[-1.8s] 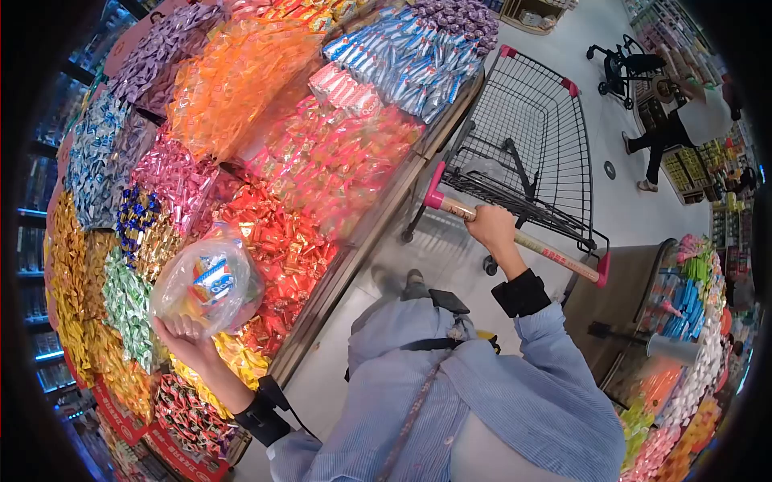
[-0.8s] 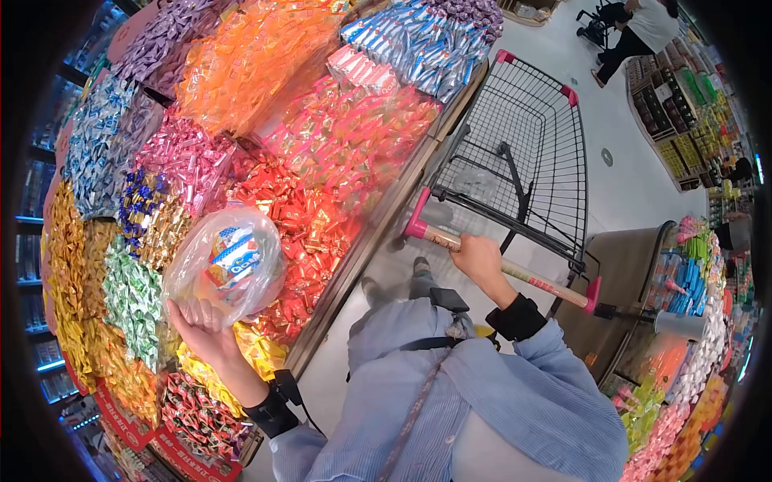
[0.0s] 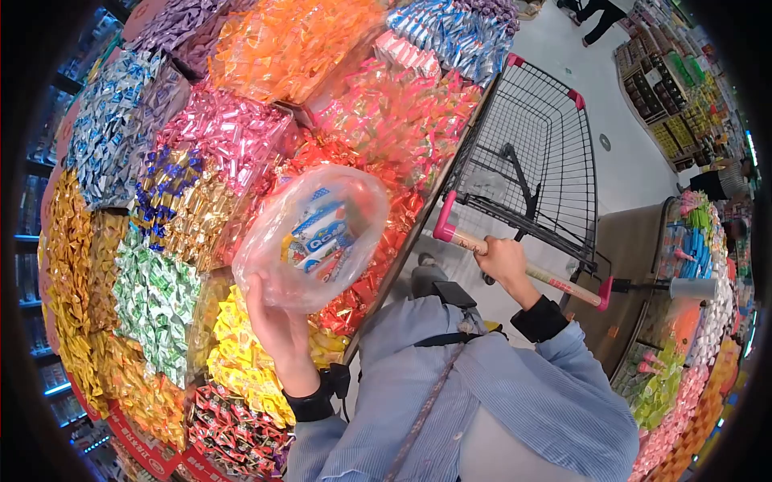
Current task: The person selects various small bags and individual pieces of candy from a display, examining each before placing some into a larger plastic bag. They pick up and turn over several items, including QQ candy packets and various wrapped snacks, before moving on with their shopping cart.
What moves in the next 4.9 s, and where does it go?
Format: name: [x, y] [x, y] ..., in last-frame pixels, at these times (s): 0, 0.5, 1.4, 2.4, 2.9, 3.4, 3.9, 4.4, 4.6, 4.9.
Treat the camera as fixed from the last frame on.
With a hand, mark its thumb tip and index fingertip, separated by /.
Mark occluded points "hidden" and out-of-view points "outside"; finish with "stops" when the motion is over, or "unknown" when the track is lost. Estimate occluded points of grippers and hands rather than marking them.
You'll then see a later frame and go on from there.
clear plastic bag of candy: [312, 239] [313, 242] [224, 284] [223, 320] [244, 314] stops
pink foil-wrapped candy: hidden hidden hidden hidden hidden [245, 145] [354, 324] [370, 355] [367, 362] [368, 338]
left hand: [249, 271]/[265, 272] [253, 281]/[260, 258] [168, 340]/[173, 311] [178, 346]/[188, 332] [203, 350]/[211, 335] [189, 402]/[173, 387] [358, 340]/[328, 322] [368, 361]/[350, 351] [367, 368]/[349, 355] [365, 353]/[348, 335]
right hand: [479, 250]/[488, 249] [472, 258]/[483, 247] [221, 224]/[232, 240] [202, 274]/[237, 292] [263, 125]/[267, 121] [255, 154]/[256, 137] [374, 326]/[359, 309] [387, 357]/[373, 348] [380, 361]/[369, 357] [379, 342]/[373, 330]

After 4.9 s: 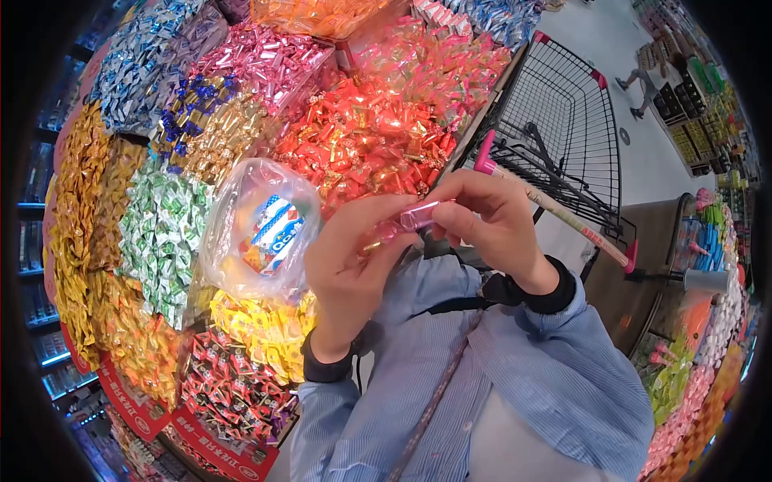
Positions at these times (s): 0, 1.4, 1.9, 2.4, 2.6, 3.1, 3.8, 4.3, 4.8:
pink foil-wrapped candy: [416, 218] [422, 238] [417, 240] [424, 242] [424, 243] [403, 225] [288, 223] hidden hidden
left hand: [411, 236]/[398, 201] [407, 246]/[400, 222] [413, 247]/[397, 221] [417, 249]/[396, 233] [416, 248]/[398, 234] [401, 240]/[391, 214] [264, 245]/[248, 230] [131, 67]/[125, 58] [226, 88]/[220, 82]
right hand: [433, 213]/[424, 205] [431, 257]/[433, 218] [430, 249]/[427, 216] [430, 251]/[430, 220] [430, 251]/[430, 220] [418, 233]/[411, 206] [424, 190]/[416, 177] [422, 192]/[415, 183] [440, 183]/[434, 176]

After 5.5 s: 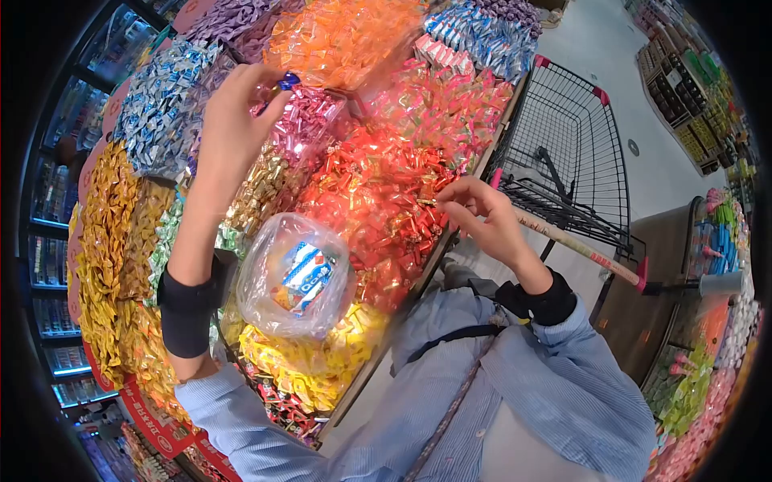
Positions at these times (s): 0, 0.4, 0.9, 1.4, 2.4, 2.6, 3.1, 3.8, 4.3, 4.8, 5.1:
gold candy with blue twisted ends: [277, 84] [440, 244] [454, 254] [454, 265] [463, 307] [449, 295] [460, 285] [466, 298] stops
left hand: [285, 93]/[279, 78] [431, 260]/[444, 226] [416, 261]/[432, 232] [426, 272]/[437, 248] [450, 315]/[482, 283] [444, 305]/[465, 271] [435, 303]/[447, 268] [445, 320]/[457, 278] [446, 320]/[456, 282] [434, 312]/[449, 286] [433, 312]/[454, 312]
right hand: [447, 209]/[443, 200] [449, 267]/[455, 210] [465, 267]/[468, 239] [465, 277]/[470, 247] [466, 281]/[445, 263] [464, 270]/[452, 244] [470, 300]/[472, 263] [472, 312]/[484, 285] [472, 311]/[485, 287] [474, 303]/[482, 278] [470, 313]/[480, 284]

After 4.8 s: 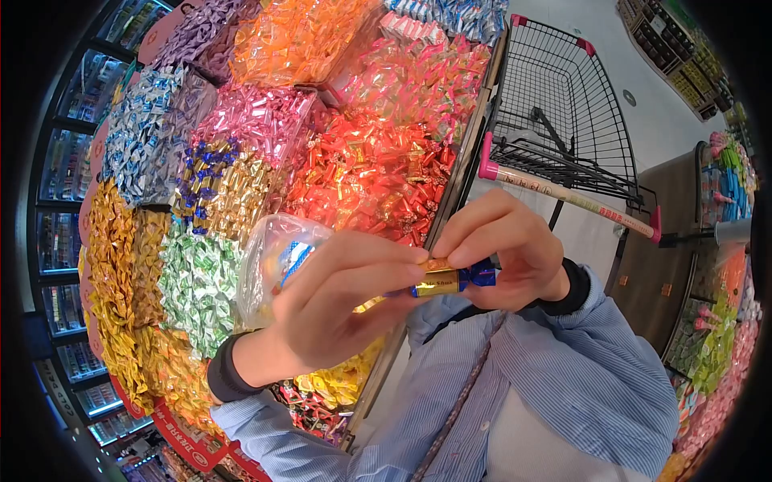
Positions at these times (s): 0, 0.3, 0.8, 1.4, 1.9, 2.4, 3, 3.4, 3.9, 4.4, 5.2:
clear plastic bag of candy: [276, 258] [276, 258] [276, 258] [276, 258] [276, 258] [276, 258] [276, 258] [276, 258] [249, 360] [279, 300] [258, 321]
gold candy with blue twisted ends: [439, 280] [442, 282] [441, 289] [398, 253] [286, 273] hidden hidden hidden hidden hidden hidden
left hand: [410, 297]/[413, 268] [408, 298]/[422, 297] [406, 308]/[419, 321] [376, 274]/[374, 253] [290, 284]/[283, 264] [285, 275]/[277, 264] [317, 297]/[310, 290] [359, 315]/[348, 306] [276, 350]/[252, 343] [257, 318]/[253, 317] [223, 330]/[222, 323]
right hand: [454, 283]/[450, 255] [452, 294]/[451, 262] [449, 300]/[448, 268] [419, 257]/[407, 232] [441, 199]/[435, 188] [454, 198]/[446, 189] [493, 212]/[485, 208] [506, 235]/[499, 234] [450, 272]/[442, 267] [350, 265]/[348, 256] [302, 278]/[286, 273]

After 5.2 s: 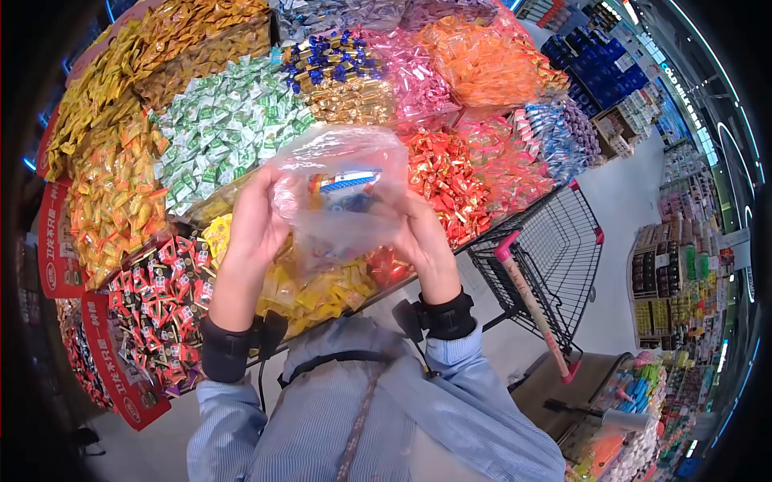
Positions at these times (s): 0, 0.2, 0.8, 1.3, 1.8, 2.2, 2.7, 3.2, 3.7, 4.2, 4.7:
clear plastic bag of candy: [339, 193] [309, 187] [245, 227] [249, 227] [256, 232] stops
small yellow snack packet: hidden hidden hidden hidden hidden [376, 241] [420, 274] [406, 277] [410, 295] [411, 292] [410, 269]
left hand: [281, 167]/[291, 160] [230, 152]/[232, 151] [191, 188]/[199, 201] [182, 202]/[196, 204] [191, 211]/[204, 205] [154, 236]/[143, 211] [399, 296]/[403, 252] [395, 293]/[395, 259] [398, 308]/[395, 283] [398, 304]/[396, 279] [394, 290]/[393, 262]
right hand: [394, 201]/[383, 185] [370, 177]/[361, 183] [286, 181]/[283, 214] [326, 208]/[320, 211] [309, 273]/[311, 268] [387, 253]/[388, 255] [425, 294]/[428, 289] [416, 289]/[422, 281] [431, 266]/[431, 274] [433, 262]/[432, 270] [446, 266]/[443, 259]

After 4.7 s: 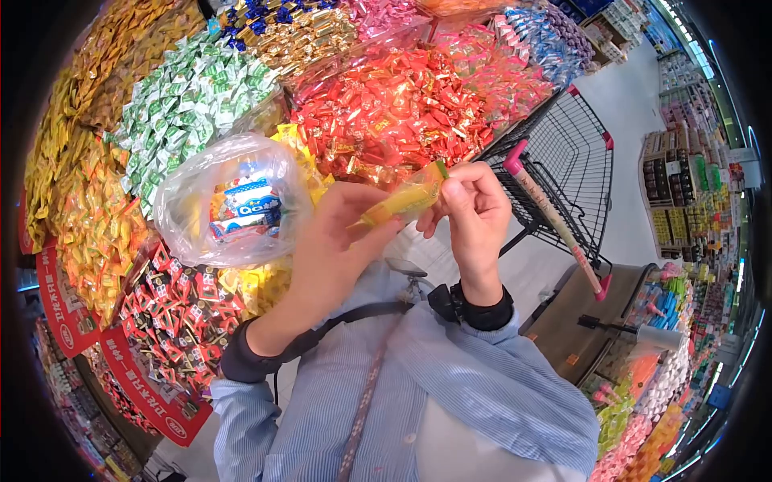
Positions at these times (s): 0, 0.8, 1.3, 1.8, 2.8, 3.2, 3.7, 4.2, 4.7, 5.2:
small yellow snack packet: [407, 199] [431, 235] [239, 198] [239, 210] [236, 201] stops
gold foil-wrapped candy: hidden hidden hidden hidden hidden [313, 16] outside [414, 198] [429, 259] [428, 253]
left hand: [393, 230]/[383, 195] [387, 277]/[406, 269] [213, 214]/[206, 206] [218, 211]/[211, 192] [340, 246]/[336, 224] [326, 235]/[326, 211] [334, 234]/[329, 207] [376, 232]/[366, 183] [403, 278]/[403, 245] [398, 270]/[397, 238]
right hand: [450, 188]/[444, 179] [488, 209]/[451, 182] [420, 185]/[406, 191] [414, 188]/[403, 194] [332, 24]/[326, 15] [324, 17]/[316, 10] outside [421, 211]/[432, 182] [430, 271]/[448, 242] [431, 268]/[444, 230]

